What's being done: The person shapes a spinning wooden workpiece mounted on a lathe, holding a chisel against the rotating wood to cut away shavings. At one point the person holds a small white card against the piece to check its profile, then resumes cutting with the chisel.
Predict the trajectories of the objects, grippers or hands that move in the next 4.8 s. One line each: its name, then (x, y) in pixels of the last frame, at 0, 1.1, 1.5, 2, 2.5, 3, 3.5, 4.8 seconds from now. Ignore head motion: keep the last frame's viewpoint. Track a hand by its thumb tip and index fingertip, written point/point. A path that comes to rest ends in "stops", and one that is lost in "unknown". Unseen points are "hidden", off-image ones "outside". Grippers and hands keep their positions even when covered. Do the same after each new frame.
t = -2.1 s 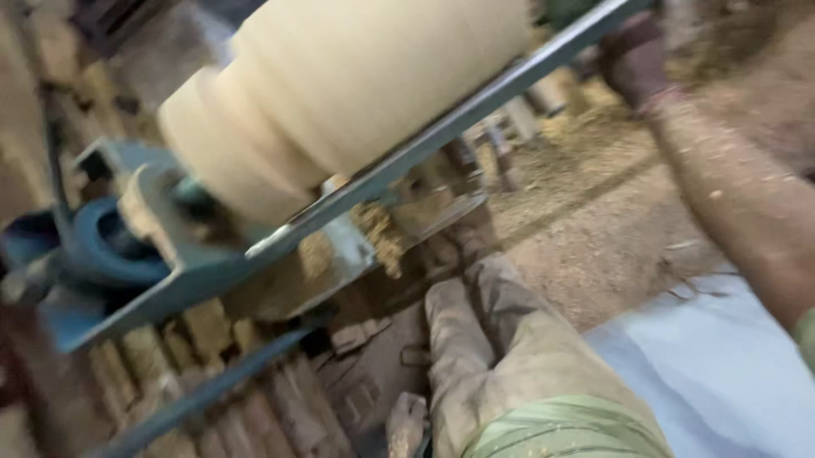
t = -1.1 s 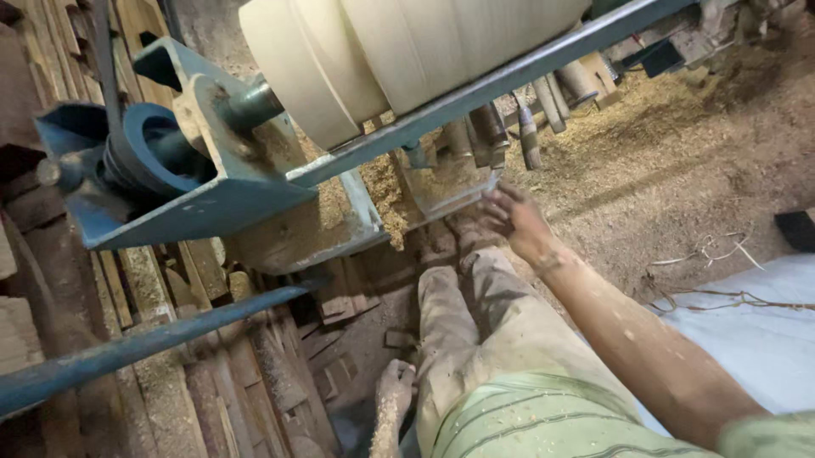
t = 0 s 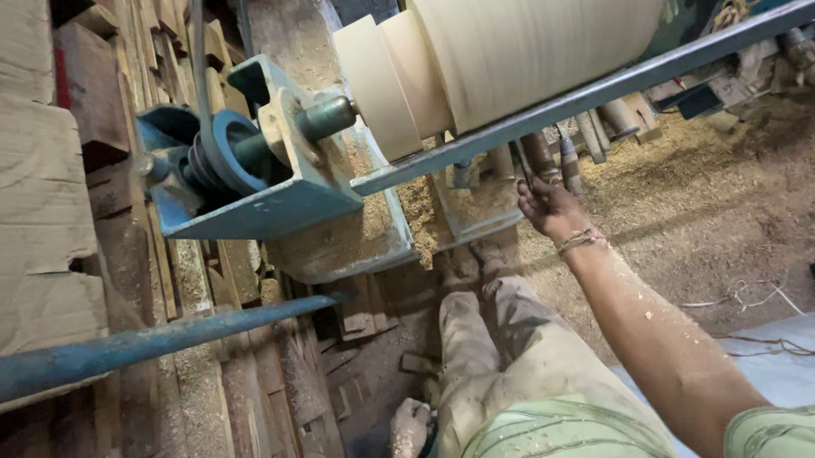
flat pointed steel chisel: (523, 165) (537, 216) (530, 282) (522, 229) (515, 196) (514, 194) (514, 197) (520, 191)
left hand: (428, 399)/(428, 406) (443, 362)/(440, 362) (507, 258)/(508, 255) (509, 190)/(526, 197) (505, 143)/(515, 144) (503, 138)/(514, 142) stops
right hand: (534, 180)/(530, 178) (554, 279)/(547, 278) (572, 351)/(564, 347) (544, 298)/(541, 253) (533, 262)/(541, 207) (532, 260)/(540, 204) (528, 256)/(536, 202) (540, 255)/(545, 199)

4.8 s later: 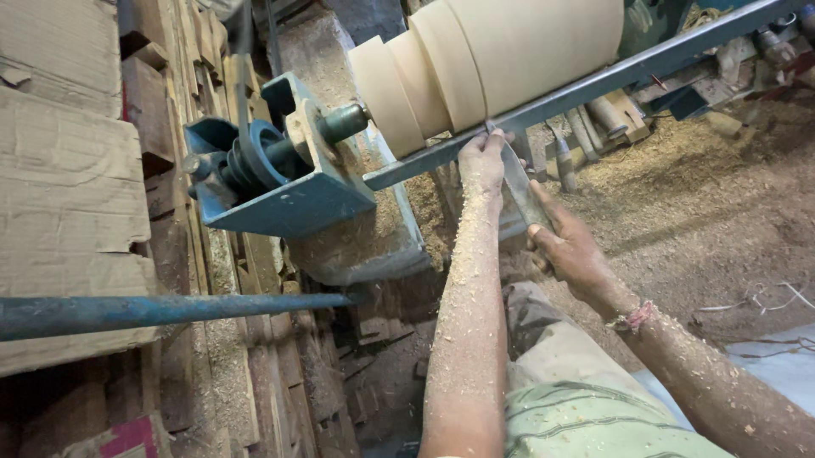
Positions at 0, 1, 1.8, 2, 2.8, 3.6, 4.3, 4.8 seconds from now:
flat pointed steel chisel: (520, 188) (511, 191) (514, 191) (517, 191) (476, 208) (454, 202) stops
left hand: (498, 131)/(508, 134) (498, 133)/(508, 138) (498, 131)/(505, 135) (499, 128)/(509, 133) (456, 171)/(474, 174) (457, 153)/(470, 168) stops
right hand: (531, 233)/(534, 185) (517, 236)/(526, 187) (520, 235)/(526, 190) (521, 234)/(527, 189) (481, 259)/(489, 213) (424, 248)/(451, 200) stops

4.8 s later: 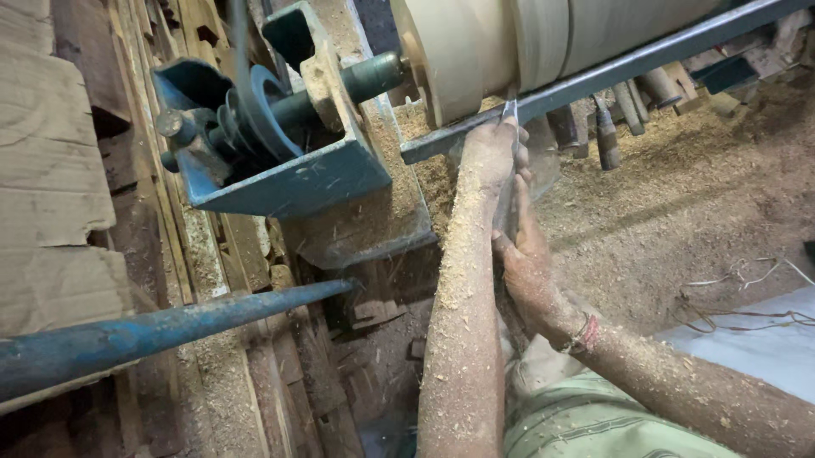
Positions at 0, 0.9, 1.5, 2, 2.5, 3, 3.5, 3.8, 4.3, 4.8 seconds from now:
flat pointed steel chisel: (507, 186) (512, 186) (514, 186) (606, 279) (652, 264) (602, 103) (598, 113) stops
wooden-handled chisel with blue band: (605, 127) (605, 127) (605, 127) (605, 127) (605, 127) (605, 127) (605, 127) (611, 117) (623, 97) (675, 176)
left hand: (511, 119)/(523, 138) (510, 122)/(524, 138) (513, 122)/(527, 137) (460, 355)/(458, 357) (449, 384)/(451, 390) (445, 396)/(448, 399) (448, 379)/(451, 383) (441, 378)/(444, 381) (447, 382)/(449, 389) (455, 373)/(456, 377)
right hand: (486, 231)/(521, 175) (503, 239)/(526, 178) (509, 237)/(530, 178) (624, 317)/(618, 296) (663, 304)/(662, 292) (596, 95)/(602, 87) (622, 138)/(636, 113) (600, 142)/(598, 132) (623, 117)/(616, 118) (678, 196)/(662, 196)

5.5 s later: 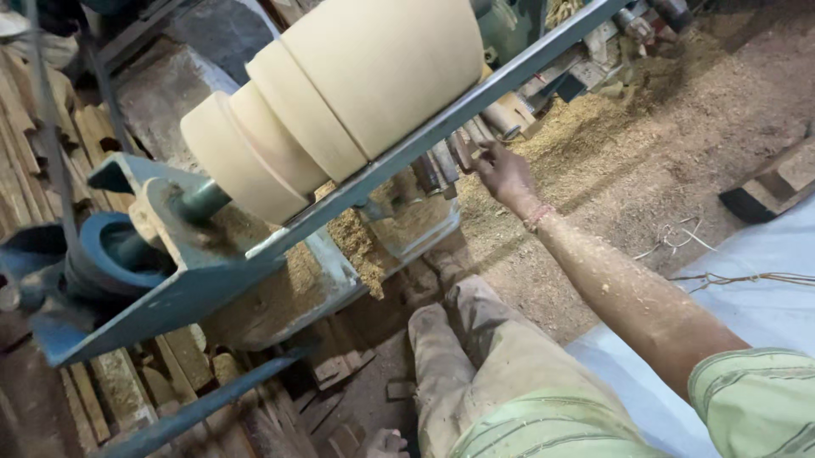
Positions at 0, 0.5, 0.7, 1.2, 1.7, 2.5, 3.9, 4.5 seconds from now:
small white card: hidden hidden hidden hidden hidden (492, 223) (329, 276) (316, 247)
red pencil: hidden hidden hidden hidden hidden hidden (373, 270) (357, 244)
left hand: (406, 416)/(408, 420) (409, 407)/(410, 411) (408, 408)/(409, 411) (411, 405)/(411, 406) (410, 416)/(412, 421) (412, 329)/(417, 325) (316, 283)/(324, 271) (310, 255)/(311, 244)
right hand: (477, 156)/(485, 141) (531, 67)/(537, 53) (546, 71)/(538, 64) (597, 104)/(594, 100) (543, 43)/(539, 43) (512, 230)/(509, 226) (351, 268)/(351, 260) (334, 244)/(336, 225)

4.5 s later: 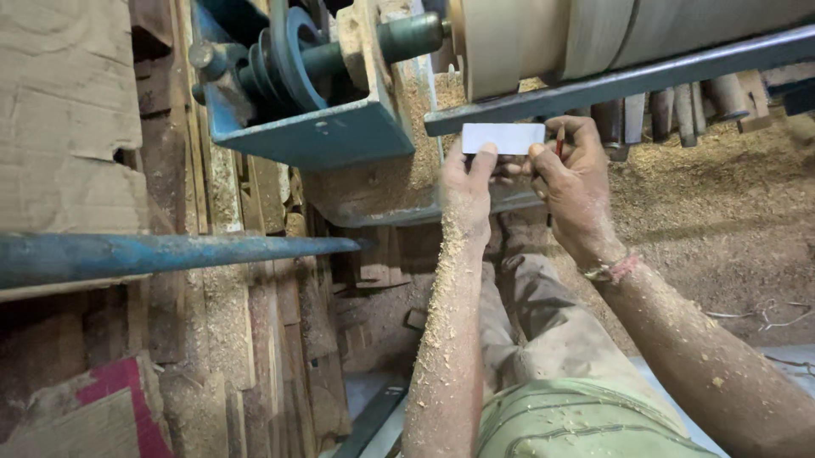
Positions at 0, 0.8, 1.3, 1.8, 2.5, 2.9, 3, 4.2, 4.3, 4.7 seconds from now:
small white card: (503, 139) (481, 110) (481, 110) (481, 111) (480, 111) (489, 118) (526, 129) (563, 93) stops
red pencil: (558, 153) (546, 120) (541, 114) (542, 122) (565, 223) (603, 233) (631, 238) (690, 256) stops
left hand: (488, 145)/(490, 135) (470, 116)/(439, 95) (470, 116)/(441, 96) (470, 116)/(443, 97) (469, 116)/(443, 98) (479, 124)/(458, 104) (508, 130)/(488, 112) (546, 99)/(538, 104) stops
right hand: (533, 142)/(544, 123) (521, 120)/(523, 84) (519, 119)/(518, 86) (515, 125)/(515, 86) (563, 162)/(540, 152) (594, 200)/(577, 184) (622, 203)/(596, 191) (644, 244)/(625, 236) stops

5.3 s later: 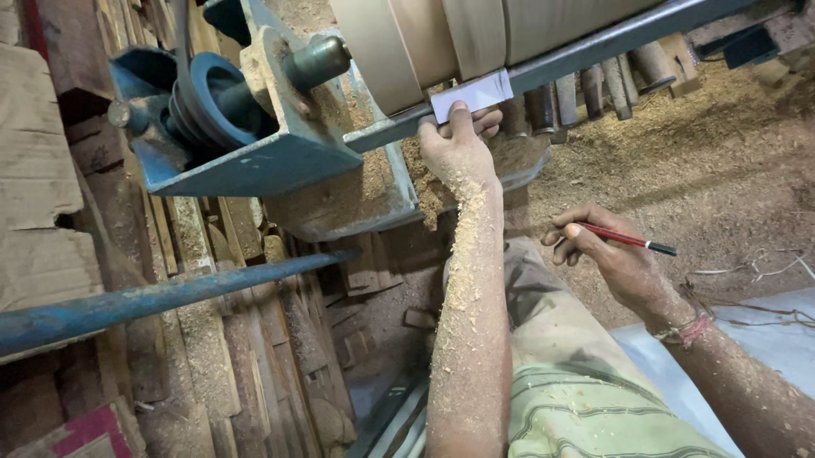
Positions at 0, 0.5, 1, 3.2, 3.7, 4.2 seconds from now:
small white card: (471, 95) (549, 200) (783, 58) hidden hidden hidden
red pencil: (616, 237) (631, 227) outside hidden hidden hidden
left hand: (454, 102)/(453, 107) (534, 196)/(531, 197) (526, 254)/(525, 246) (451, 312)/(449, 310) (448, 316)/(446, 316) (444, 324)/(442, 326)
right hand: (573, 230)/(558, 226) (604, 222)/(586, 211) (784, 84)/(787, 76) unknown

